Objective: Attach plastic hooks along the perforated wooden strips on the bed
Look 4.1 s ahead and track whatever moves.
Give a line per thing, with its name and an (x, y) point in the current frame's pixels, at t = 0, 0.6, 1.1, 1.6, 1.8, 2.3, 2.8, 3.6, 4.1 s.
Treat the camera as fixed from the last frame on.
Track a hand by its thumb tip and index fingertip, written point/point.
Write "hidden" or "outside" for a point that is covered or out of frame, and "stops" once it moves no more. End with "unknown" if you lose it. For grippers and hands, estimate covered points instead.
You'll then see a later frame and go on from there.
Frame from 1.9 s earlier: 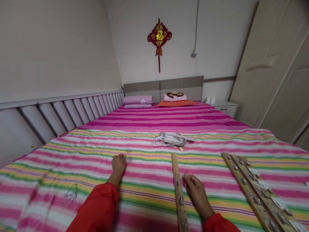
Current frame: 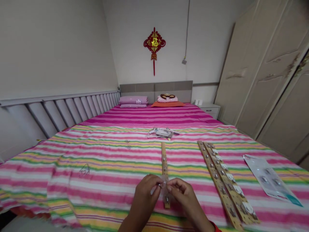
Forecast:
clear plastic adhesive hook: (163, 186) (166, 184) (167, 189) (165, 174) (166, 169) (165, 151) (165, 151) (164, 152) (164, 157)
left hand: (158, 185)/(165, 184) (161, 180)/(160, 180) (163, 188)/(167, 188) (162, 173)/(161, 174) (165, 169)/(164, 170) (164, 151)/(163, 152) (162, 151)/(162, 152) (162, 152)/(161, 153) (160, 148)/(161, 153)
right hand: (168, 185)/(168, 186) (171, 185)/(172, 190) (170, 190)/(170, 194) (169, 176)/(169, 179) (169, 169)/(170, 174) (168, 150)/(170, 154) (166, 149)/(168, 152) (166, 149)/(168, 153) (167, 147)/(168, 154)

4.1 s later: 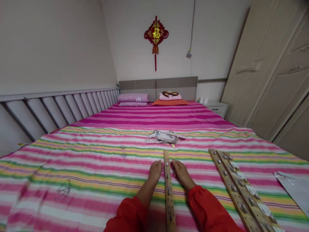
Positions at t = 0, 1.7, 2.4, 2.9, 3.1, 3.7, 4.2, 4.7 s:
clear plastic adhesive hook: (124, 155) (134, 157) (153, 203) outside outside outside (172, 231) (169, 190)
left hand: (162, 159)/(164, 166) (133, 158)/(132, 154) (154, 206)/(150, 200) outside outside outside/(159, 228) outside (169, 188)/(166, 190)
right hand: (172, 159)/(173, 168) (178, 176)/(173, 181) (171, 224)/(170, 208) outside outside outside (178, 228)/(178, 228) (175, 188)/(175, 194)

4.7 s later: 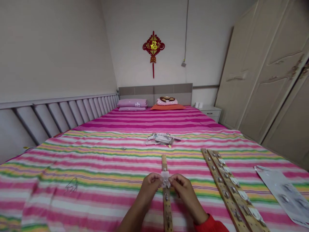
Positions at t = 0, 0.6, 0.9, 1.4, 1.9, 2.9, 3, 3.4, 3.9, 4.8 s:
narrow perforated wooden strip: (166, 192) (166, 192) (166, 192) (166, 192) (166, 192) (166, 192) (166, 192) (166, 195) (176, 194) (215, 194)
clear plastic adhesive hook: (165, 180) (165, 157) (165, 156) (164, 157) (165, 159) (211, 165) stops
left hand: (165, 178)/(162, 180) (164, 158)/(163, 158) (163, 157)/(162, 158) (163, 159)/(162, 160) (162, 160)/(160, 160) (152, 180)/(151, 180) (150, 187)/(149, 186) stops
right hand: (169, 177)/(170, 183) (168, 158)/(170, 162) (167, 157)/(169, 160) (167, 158)/(169, 161) (167, 159)/(169, 161) (185, 206)/(182, 210) outside outside outside outside

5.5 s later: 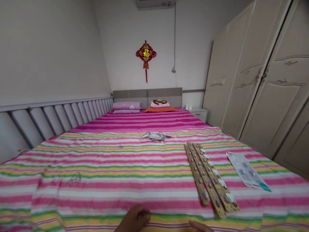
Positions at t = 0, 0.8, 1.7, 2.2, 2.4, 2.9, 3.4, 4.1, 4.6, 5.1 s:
narrow perforated wooden strip: (195, 171) (195, 171) (195, 171) (195, 171) (195, 171) (186, 175) (185, 178) (182, 179) (156, 169) (142, 165)
clear plastic adhesive hook: (205, 196) (205, 196) (205, 196) (205, 196) (205, 196) hidden hidden (176, 195) (150, 180) hidden
left hand: (152, 215)/(150, 216) (147, 196)/(129, 172) (148, 203)/(140, 181) (179, 220)/(177, 215) (186, 212)/(185, 210) (185, 205)/(182, 201) (182, 189)/(181, 192) (177, 187)/(176, 193) (150, 173)/(148, 181) unknown

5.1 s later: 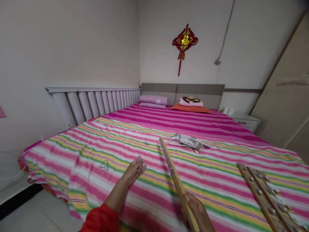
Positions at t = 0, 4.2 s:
long wooden strip with metal hooks: (258, 197) (284, 229)
right hand: (184, 193)/(181, 199) outside

